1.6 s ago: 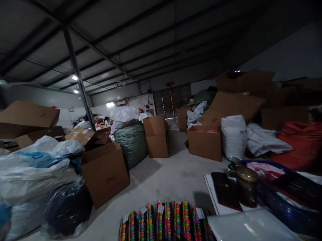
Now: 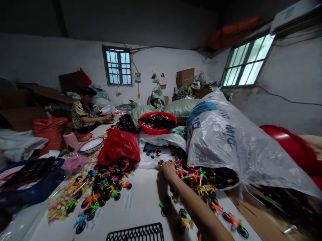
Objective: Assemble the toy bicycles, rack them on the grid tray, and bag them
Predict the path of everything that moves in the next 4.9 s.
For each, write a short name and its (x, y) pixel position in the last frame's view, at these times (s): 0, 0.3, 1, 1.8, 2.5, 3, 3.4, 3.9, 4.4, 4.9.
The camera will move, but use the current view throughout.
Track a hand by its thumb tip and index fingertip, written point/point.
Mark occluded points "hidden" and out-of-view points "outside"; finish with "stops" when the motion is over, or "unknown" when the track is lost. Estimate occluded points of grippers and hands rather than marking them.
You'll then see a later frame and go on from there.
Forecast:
black plastic grid tray: (136, 237) (136, 237) outside outside outside stops
green and orange toy bicycle: hidden (156, 175) (141, 180) (140, 180) outside outside outside (121, 216) (109, 237) (105, 232)
pink toy bicycle: hidden (153, 182) (142, 202) stops
right hand: (165, 166)/(163, 164) (162, 185)/(158, 183) (147, 179)/(146, 179) (147, 177)/(145, 174) (125, 240)/(121, 240) outside outside (115, 232)/(120, 230) outside (146, 202)/(147, 204)

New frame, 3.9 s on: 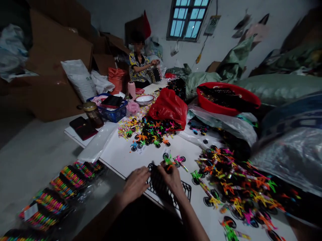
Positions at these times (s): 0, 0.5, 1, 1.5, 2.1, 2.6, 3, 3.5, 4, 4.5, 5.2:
green and orange toy bicycle: (169, 161) (154, 166) (153, 162) stops
pink toy bicycle: (179, 161) (179, 161) (179, 160) (160, 177) (147, 177) (164, 180) stops
green toy bicycle: (196, 176) (196, 176) (196, 176) (196, 176) (196, 176) (196, 176) (200, 173) (181, 158) (157, 163) (163, 166) (163, 166)
yellow toy bicycle: (213, 200) (213, 200) (213, 200) (213, 200) (213, 200) (213, 200) (213, 200) (213, 200) (213, 200) (198, 182) (181, 161)
left hand: (147, 184)/(152, 176) (149, 190)/(152, 182) (151, 189)/(153, 182) (145, 189)/(149, 177) (144, 187)/(150, 179) unknown
right hand: (160, 167)/(161, 168) (153, 172)/(151, 169) (183, 164)/(183, 166) (151, 184)/(151, 180) (150, 187)/(146, 181) (177, 182)/(174, 175) (207, 181)/(205, 181) (176, 166)/(174, 163) (157, 172)/(153, 167) (188, 176)/(187, 170) (183, 172)/(179, 170)

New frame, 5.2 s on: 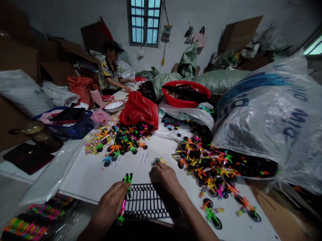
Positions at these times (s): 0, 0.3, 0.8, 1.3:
yellow toy bicycle: (158, 161) (157, 162) (143, 191) (125, 192)
left hand: (125, 192)/(133, 186) (127, 187)/(135, 181) (128, 176)/(133, 171) (133, 199)/(137, 193)
right hand: (162, 172)/(158, 172) (161, 169)/(162, 167) (138, 193)/(137, 193) (137, 199)/(131, 196)

